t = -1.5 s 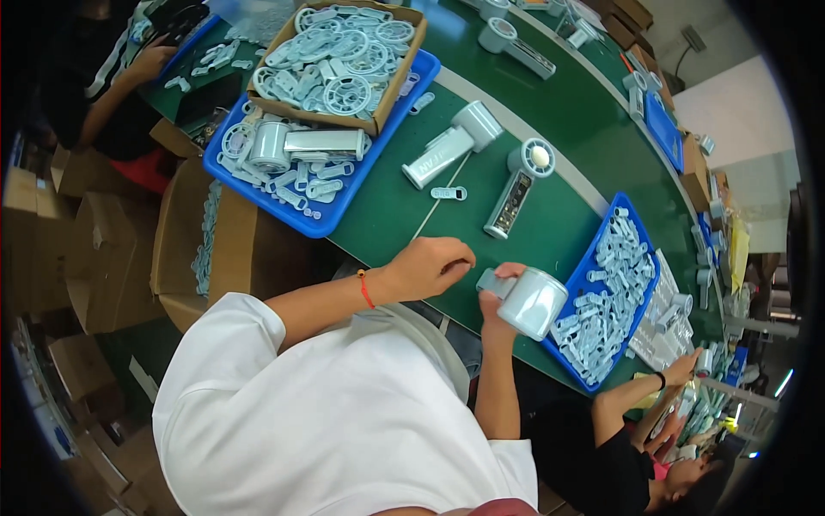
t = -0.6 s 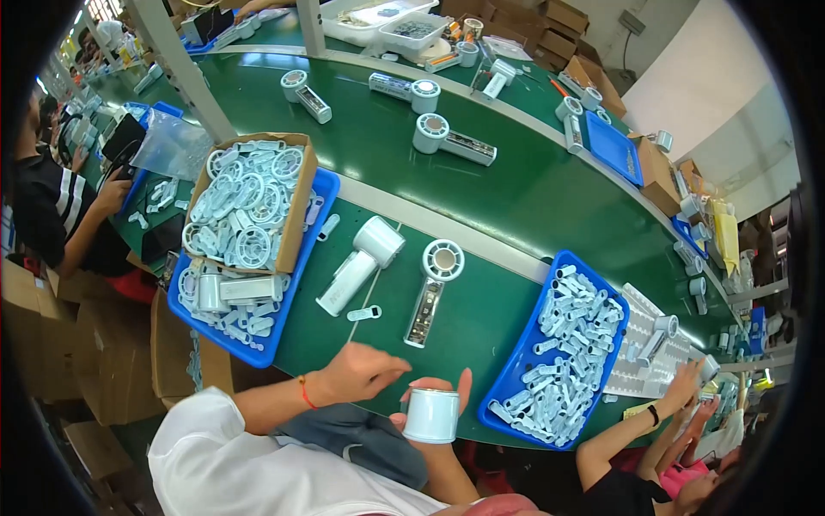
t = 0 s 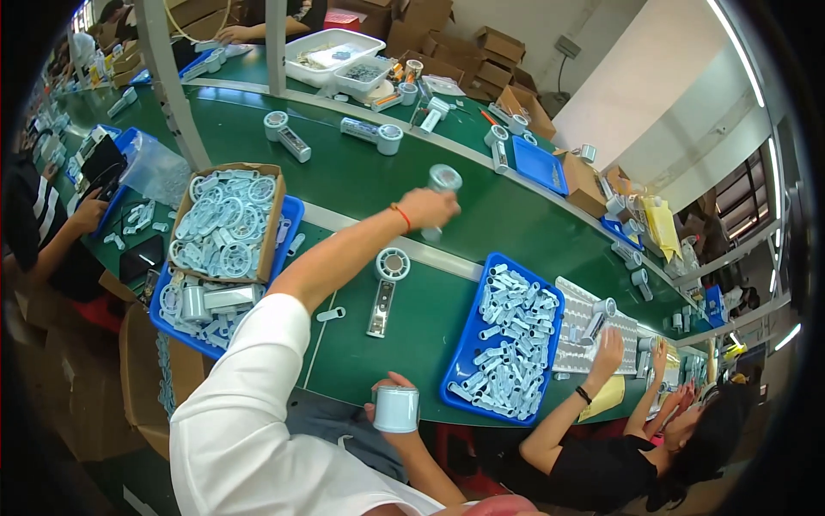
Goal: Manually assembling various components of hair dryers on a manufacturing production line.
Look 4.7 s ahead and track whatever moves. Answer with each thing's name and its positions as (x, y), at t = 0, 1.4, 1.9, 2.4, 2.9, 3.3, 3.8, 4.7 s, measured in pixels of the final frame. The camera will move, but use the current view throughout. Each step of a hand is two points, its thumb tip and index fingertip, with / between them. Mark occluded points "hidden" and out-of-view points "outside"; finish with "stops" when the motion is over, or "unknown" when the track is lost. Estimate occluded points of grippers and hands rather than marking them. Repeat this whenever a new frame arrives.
light blue handheld dryer with button panel: (394, 408) (423, 443) (386, 359) (384, 362) (389, 371) (389, 366) (381, 363) (327, 370)
light blue dryer with open handle: (441, 193) (431, 309) stops
left hand: (453, 214)/(446, 208) (350, 381)/(340, 382) (357, 384)/(367, 362) (364, 389)/(379, 364) (370, 399)/(380, 367) (363, 415)/(370, 365) (367, 413)/(369, 363) (367, 399)/(367, 375)
right hand: (363, 403)/(394, 373) (373, 410)/(389, 401) (360, 403)/(388, 361) (365, 400)/(403, 360) (372, 408)/(385, 368) (372, 400)/(377, 370) (387, 395)/(388, 369) (349, 404)/(360, 402)

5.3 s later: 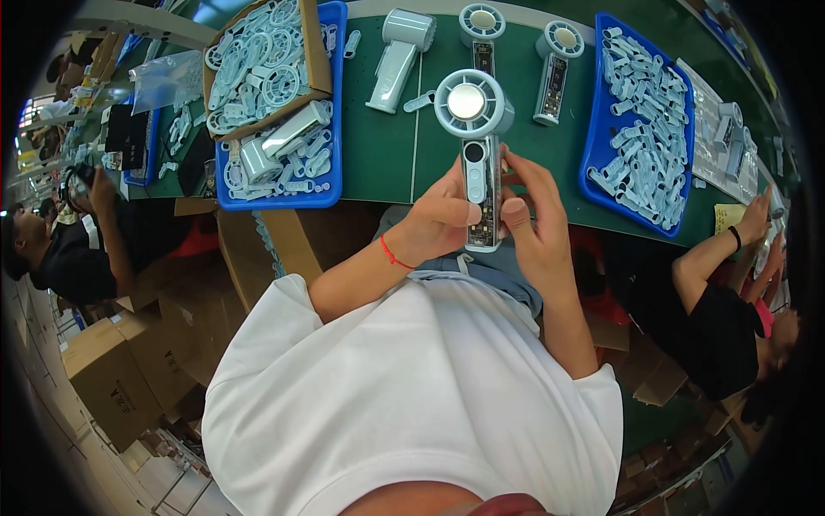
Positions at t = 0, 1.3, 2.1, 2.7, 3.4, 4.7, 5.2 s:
light blue handheld dryer with button panel: (477, 148) (494, 150) (531, 168) (529, 178) (533, 180) (528, 171) (518, 154)
light blue dryer with spoked grille: hidden hidden hidden outside (427, 15) (442, 46) (442, 46)
left hand: (474, 215)/(506, 153) (498, 207)/(489, 159) (499, 204)/(499, 169) outside (458, 77)/(450, 45) (462, 170)/(462, 151) (511, 216)/(513, 179)
right hand: (511, 198)/(508, 155) (522, 197)/(510, 167) (507, 213)/(539, 141) (521, 205)/(540, 146) (513, 202)/(527, 157) (510, 182)/(521, 135) (509, 155)/(529, 85)

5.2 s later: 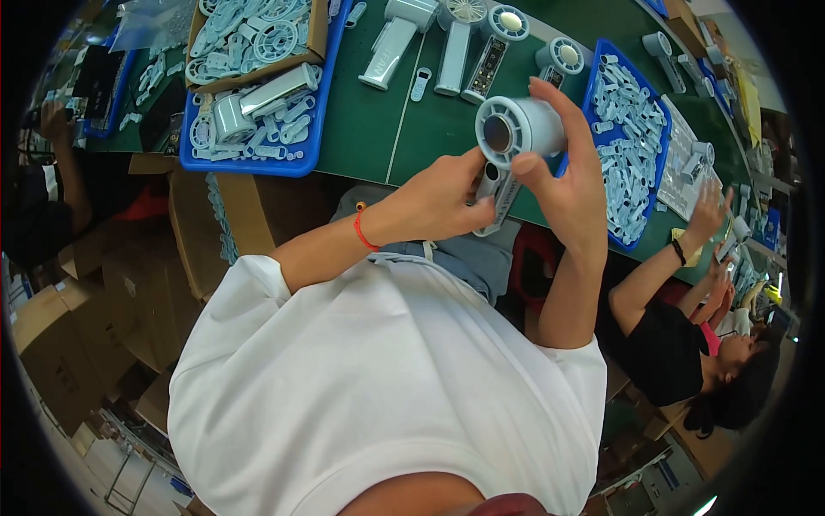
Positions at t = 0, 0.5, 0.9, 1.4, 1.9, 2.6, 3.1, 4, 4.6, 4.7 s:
light blue handheld dryer with button panel: (511, 152) (499, 174) (506, 158) (482, 122) (468, 121) (418, 151) (454, 127) (543, 178) (518, 159) (528, 158)
left hand: (491, 210)/(495, 175) (471, 212)/(485, 203) (498, 241)/(503, 195) (461, 190)/(444, 137) (472, 192)/(460, 130) (466, 181)/(463, 150) (472, 203)/(467, 129) (442, 154)/(442, 149) (464, 172)/(460, 148) (483, 194)/(477, 145)
right hand: (514, 151)/(536, 91) (492, 149)/(504, 111) (555, 130)/(535, 85) (474, 173)/(473, 131) (470, 170)/(485, 136) (453, 176)/(475, 152) (500, 160)/(506, 141) (510, 167)/(532, 150) (539, 181)/(505, 133) (550, 178)/(506, 136)

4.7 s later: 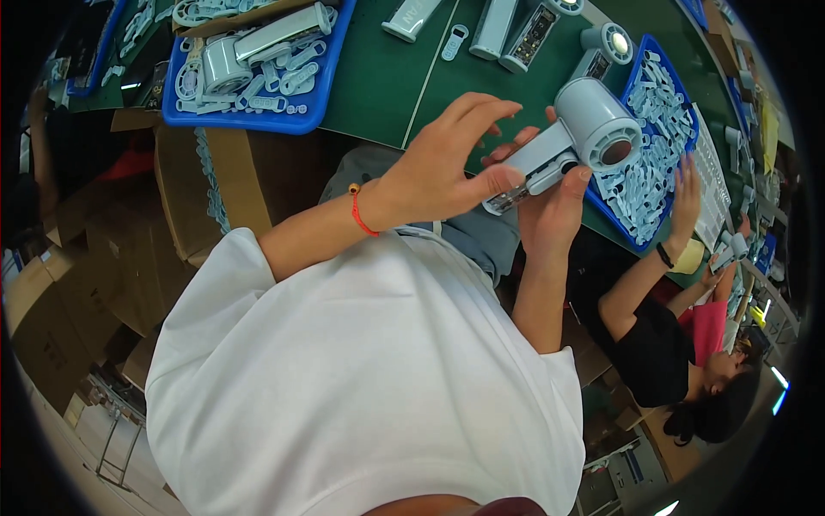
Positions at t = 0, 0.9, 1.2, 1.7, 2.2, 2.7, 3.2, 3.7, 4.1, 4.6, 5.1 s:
light blue handheld dryer with button panel: (570, 144) (528, 125) (530, 126) (532, 123) (536, 127) (531, 133) (538, 142) (534, 127) (497, 137) (490, 127) (491, 126)
left hand: (517, 177)/(513, 119) (484, 163)/(510, 139) (502, 170)/(511, 149) (508, 169)/(493, 155) (524, 189)/(479, 180) (519, 206)/(488, 170) (532, 215)/(501, 115) (509, 193)/(484, 117) (483, 158)/(507, 124) (488, 146)/(490, 114) (482, 144)/(493, 111)
right hand: (597, 174)/(543, 113) (558, 154)/(551, 115) (555, 155)/(553, 116) (553, 147)/(539, 119) (555, 154)/(537, 138) (572, 146)/(521, 142) (576, 155)/(512, 148) (560, 142)/(539, 129) (507, 154)/(515, 119) (501, 149)/(516, 120) (495, 152)/(512, 118)

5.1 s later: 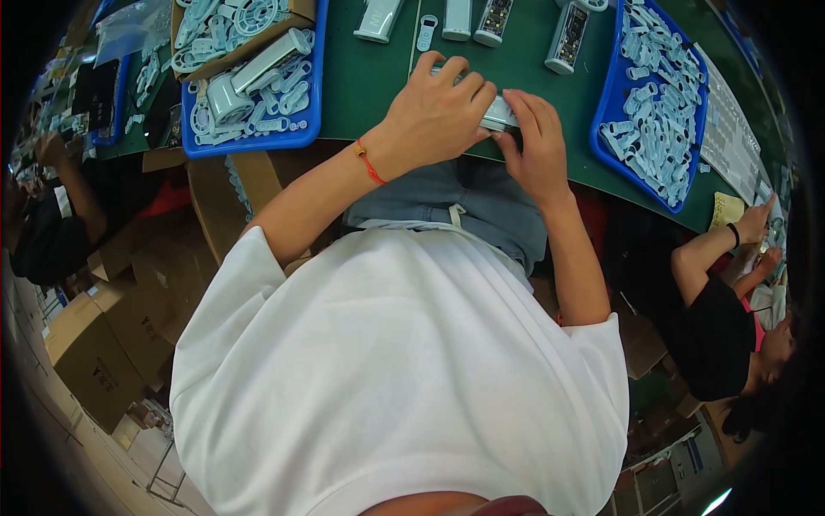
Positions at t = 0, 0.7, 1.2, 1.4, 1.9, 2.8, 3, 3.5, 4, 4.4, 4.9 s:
light blue handheld dryer with button panel: (487, 107) (472, 103) (470, 105) (465, 103) (462, 96) (467, 101) (476, 98) (470, 86) (460, 79) (455, 88) (496, 79)
left hand: (483, 127)/(484, 91) (474, 111)/(473, 98) (475, 109)/(472, 100) (482, 113)/(476, 97) (480, 113)/(478, 100) (475, 118)/(477, 91) (479, 117)/(483, 93) (470, 126)/(449, 87) (454, 136)/(470, 90) (458, 138)/(462, 107) (489, 175)/(458, 77)
right hand: (499, 133)/(505, 94) (499, 129)/(503, 92) (502, 129)/(504, 93) (505, 127)/(505, 91) (504, 120)/(504, 88) (500, 121)/(502, 89) (506, 128)/(508, 92) (472, 154)/(510, 99) (458, 151)/(494, 80) (460, 152)/(487, 91) (500, 139)/(492, 97)

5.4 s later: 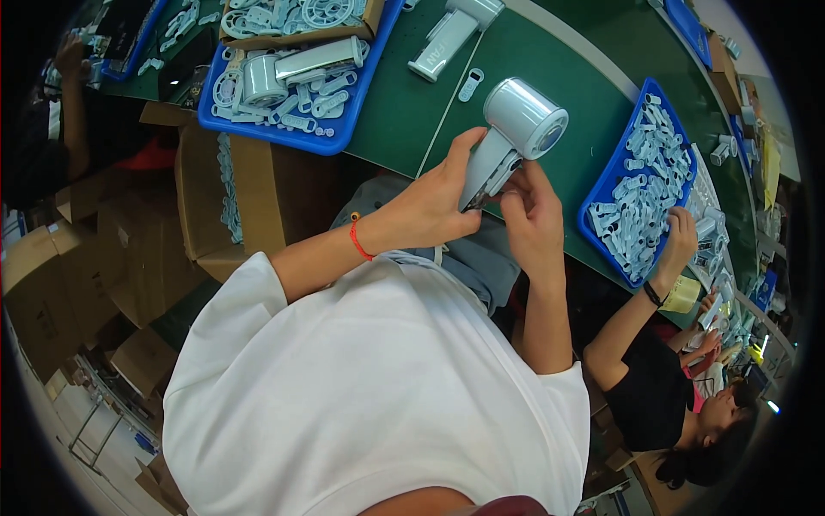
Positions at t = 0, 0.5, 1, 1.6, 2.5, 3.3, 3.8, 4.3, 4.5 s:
light blue handheld dryer with button panel: (512, 139) (509, 143) (523, 157) (510, 149) (557, 212) (546, 193) (533, 227) (561, 243) (521, 263)
light blue dryer with open handle: hidden outside outside outside outside (622, 43) (608, 59) stops
left hand: (475, 216)/(481, 132) (481, 190)/(475, 126) (483, 189)/(483, 142) (481, 207)/(487, 138) (539, 113)/(540, 110) (574, 107)/(585, 88) outside outside outside
right hand: (507, 194)/(508, 149) (488, 178)/(506, 155) (489, 183)/(512, 166) (560, 180)/(579, 131) (518, 194)/(537, 179) (508, 184)/(521, 171) (501, 215)/(511, 216) (524, 220)/(541, 215) (497, 232)/(504, 225)

